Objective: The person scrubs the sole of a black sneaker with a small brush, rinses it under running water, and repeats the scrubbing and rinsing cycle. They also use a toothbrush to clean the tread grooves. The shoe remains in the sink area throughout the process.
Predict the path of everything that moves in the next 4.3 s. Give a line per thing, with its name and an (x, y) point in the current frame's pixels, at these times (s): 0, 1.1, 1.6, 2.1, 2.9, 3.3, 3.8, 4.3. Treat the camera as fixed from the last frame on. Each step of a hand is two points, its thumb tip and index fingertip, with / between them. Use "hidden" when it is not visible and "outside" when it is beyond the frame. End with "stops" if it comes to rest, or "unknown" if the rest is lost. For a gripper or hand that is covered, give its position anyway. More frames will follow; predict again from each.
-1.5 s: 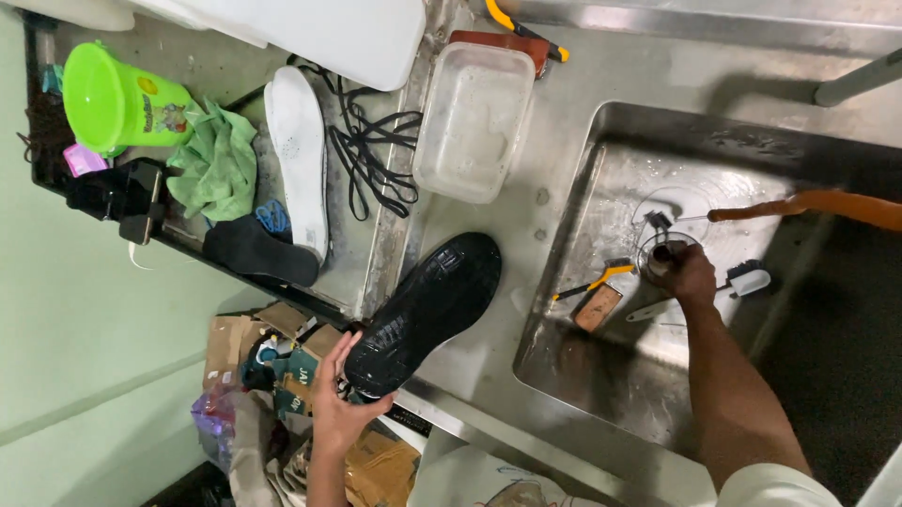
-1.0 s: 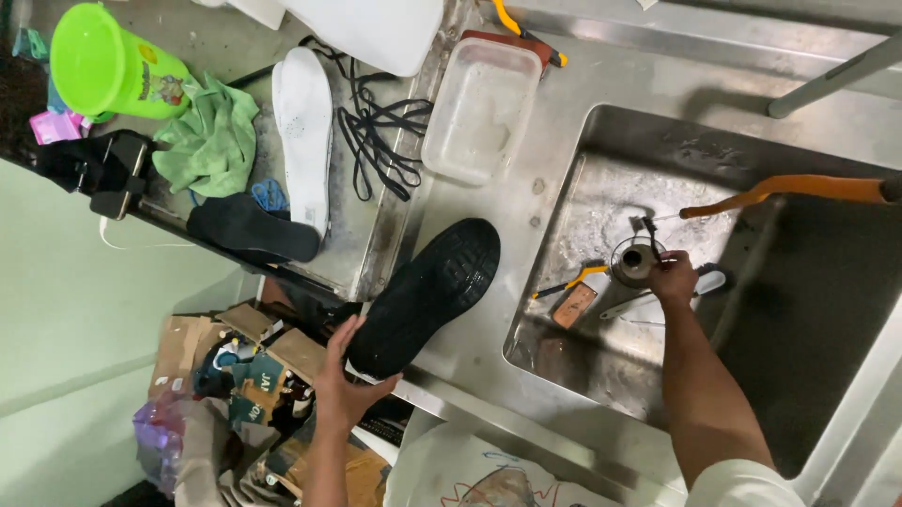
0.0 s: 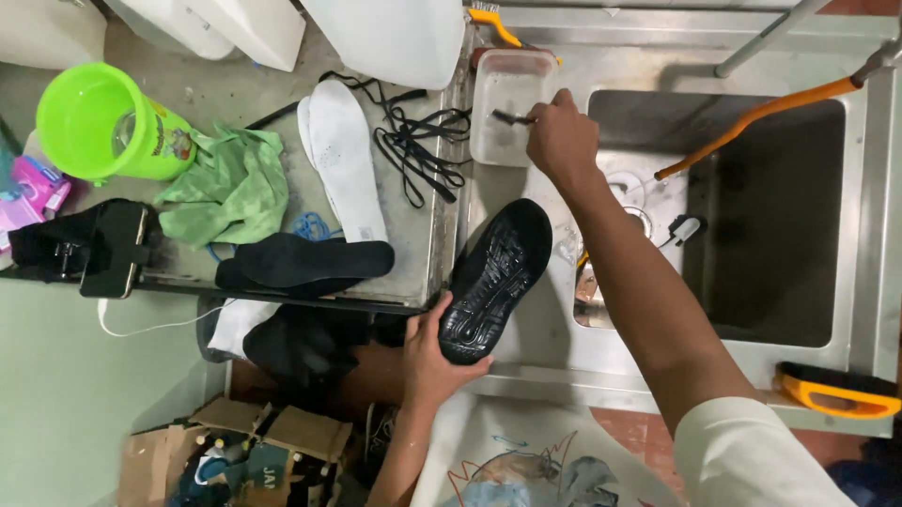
small black toothbrush-style brush: (528, 120) (547, 291) (553, 269) (547, 275) (518, 309) (538, 302) (550, 283) (558, 232)
right hand: (539, 133)/(531, 131) (529, 300)/(541, 297) (545, 275)/(554, 273) (525, 289)/(533, 287) (500, 314)/(516, 309) (511, 323)/(526, 315) (533, 291)/(548, 287) (543, 246)/(550, 242)

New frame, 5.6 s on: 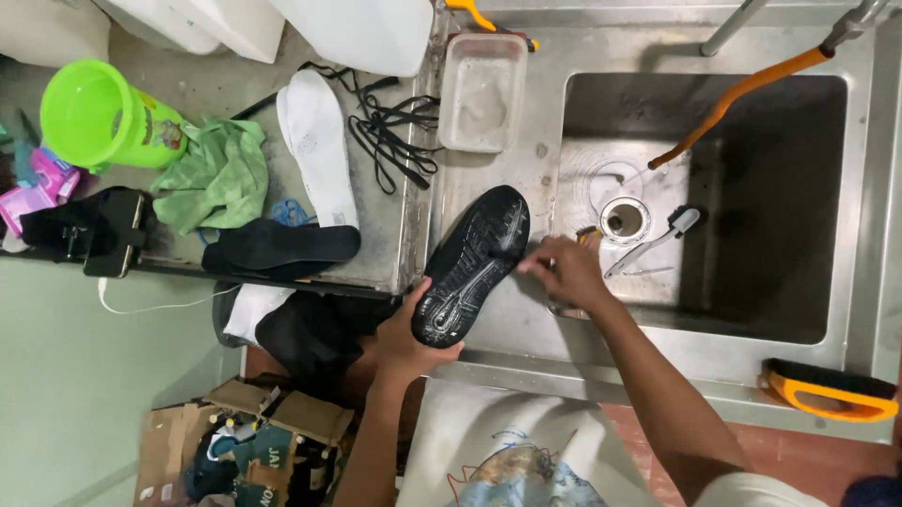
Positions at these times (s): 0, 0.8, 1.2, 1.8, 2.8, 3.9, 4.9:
black sneaker: (471, 265) (474, 264) (474, 259) (472, 253) (474, 256) (472, 251) (480, 247)
small black toothbrush-style brush: (537, 262) (499, 274) (504, 276) (493, 263) (481, 263) (481, 270) (487, 265)
left hand: (462, 344)/(426, 276) (463, 343)/(441, 269) (460, 341)/(440, 266) (461, 340)/(437, 265) (464, 337)/(441, 264) (464, 335)/(437, 263) (471, 332)/(445, 261)
right hand: (525, 258)/(529, 259) (517, 296)/(496, 271) (517, 315)/(499, 271) (509, 294)/(487, 260) (506, 295)/(484, 263) (505, 307)/(482, 269) (509, 301)/(485, 268)

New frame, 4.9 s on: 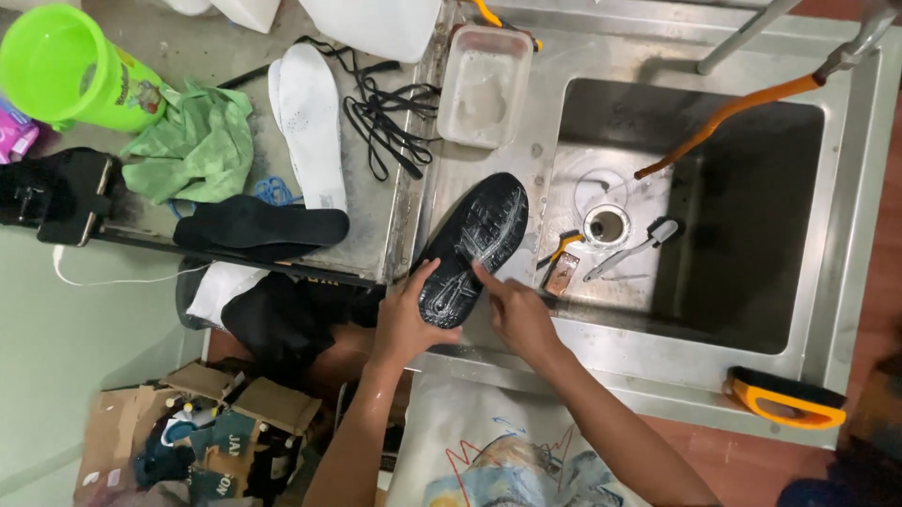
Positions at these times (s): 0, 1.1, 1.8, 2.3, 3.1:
small black toothbrush-style brush: (476, 266) (465, 263) (472, 293) stops
right hand: (496, 304)/(475, 269) (487, 297)/(467, 259) (505, 316)/(476, 299) (500, 320)/(470, 301) (494, 328)/(469, 289)

